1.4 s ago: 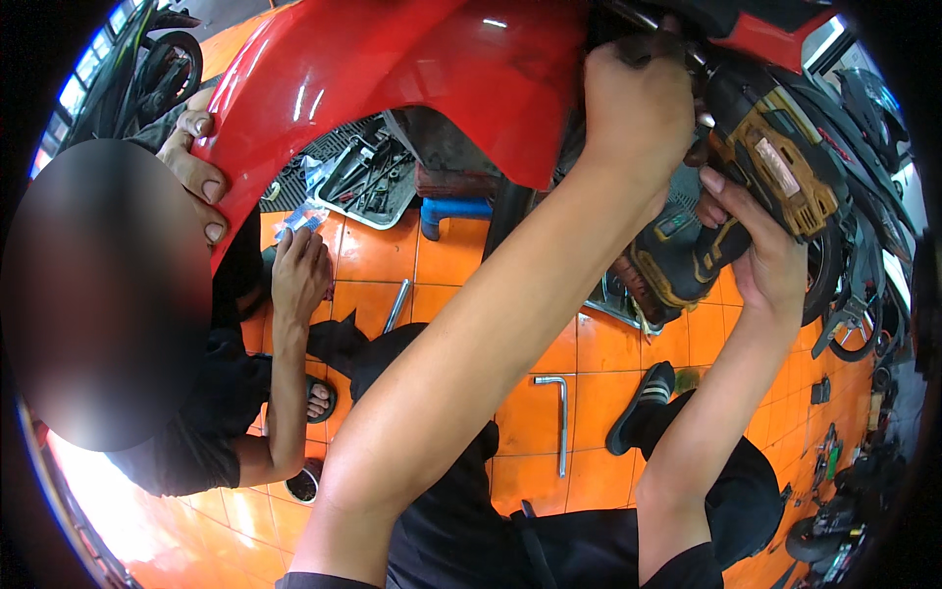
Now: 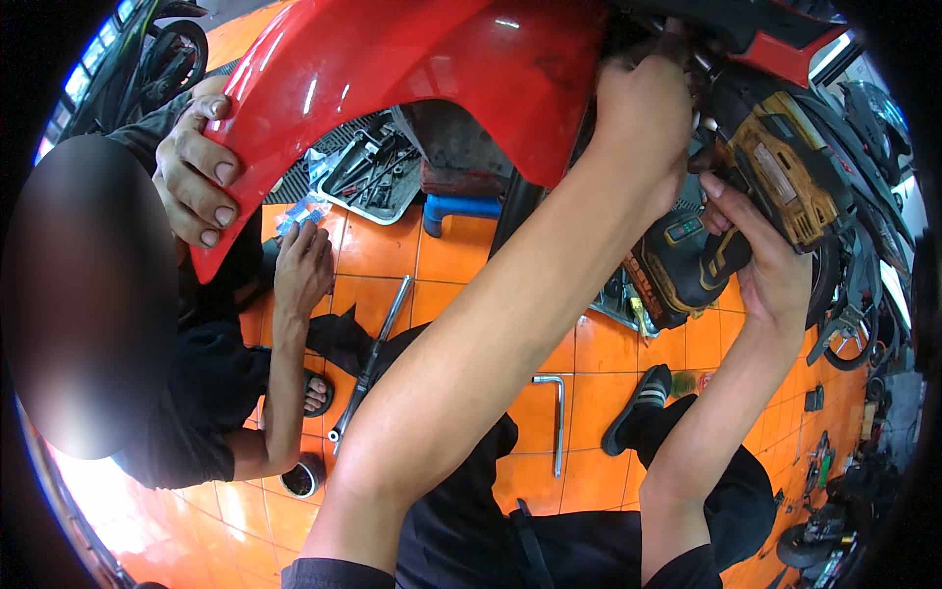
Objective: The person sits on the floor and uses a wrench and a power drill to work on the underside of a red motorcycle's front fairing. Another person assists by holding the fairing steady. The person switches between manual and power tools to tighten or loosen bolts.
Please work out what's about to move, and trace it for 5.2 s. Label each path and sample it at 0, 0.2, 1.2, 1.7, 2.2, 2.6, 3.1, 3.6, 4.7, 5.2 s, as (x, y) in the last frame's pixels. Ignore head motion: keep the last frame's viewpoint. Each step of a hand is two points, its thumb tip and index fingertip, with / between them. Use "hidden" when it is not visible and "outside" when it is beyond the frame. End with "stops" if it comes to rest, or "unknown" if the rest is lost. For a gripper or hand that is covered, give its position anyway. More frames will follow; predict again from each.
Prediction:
yellow and black cordless impact drill: (748, 203) (737, 202) (731, 202) (737, 199) (733, 198) (727, 200) (658, 263) (618, 336) (625, 372) (624, 359)
long silver socket bit: (651, 25) hidden hidden hidden hidden hidden hidden hidden hidden (499, 369)
left hand: (681, 32)/(702, 48) (682, 37)/(694, 52) (679, 36)/(690, 56) (677, 32)/(702, 50) (676, 33)/(700, 45) (679, 35)/(690, 49) (658, 110)/(681, 133) (629, 224)/(630, 238) (494, 373)/(485, 366) (536, 357)/(525, 348)
right hand: (712, 189)/(717, 157) (711, 187)/(708, 160) (707, 183)/(702, 162) (708, 188)/(710, 167) (706, 186)/(705, 167) (703, 183)/(700, 156) (651, 277)/(659, 245) (604, 351)/(615, 332) (617, 368)/(626, 356) (571, 392)/(587, 398)

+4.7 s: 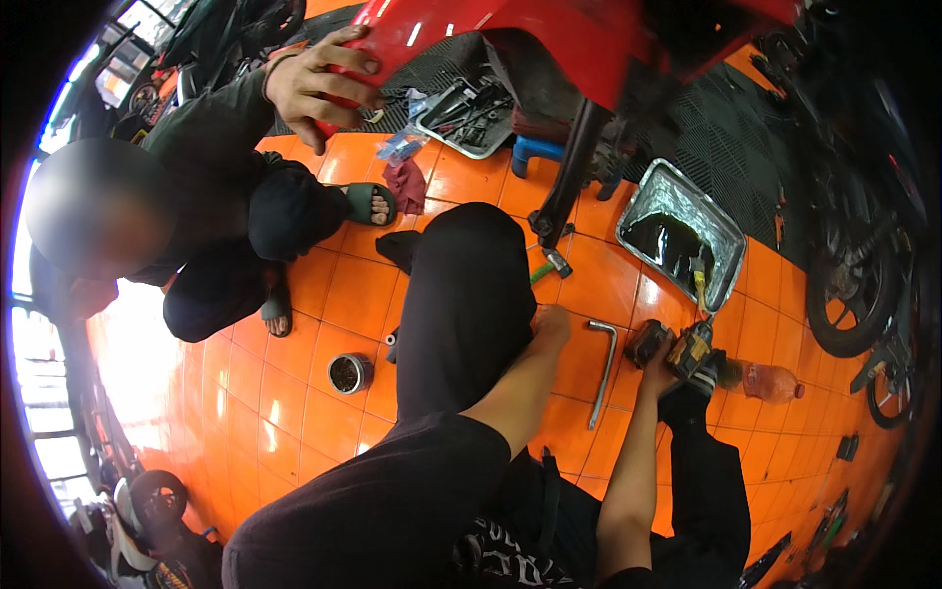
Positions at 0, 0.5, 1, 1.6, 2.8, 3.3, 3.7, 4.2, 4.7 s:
yellow and black cordless impact drill: (680, 353) (683, 344) (679, 353) (684, 385) (698, 415) (698, 415) hidden hidden hidden
long silver socket bit: hidden (566, 323) hidden hidden (611, 418) (611, 418) hidden hidden hidden
left hand: (561, 327)/(554, 320) (601, 314)/(593, 305) (701, 364)/(691, 345) (679, 425)/(660, 406) outside outside outside outside outside
right hand: (673, 343)/(684, 335) (627, 362)/(640, 374) (613, 356)/(617, 356) (618, 381)/(620, 383) (572, 563)/(568, 566) (450, 524)/(448, 541) (454, 518)/(456, 536) (441, 522)/(434, 532) (406, 505)/(401, 506)

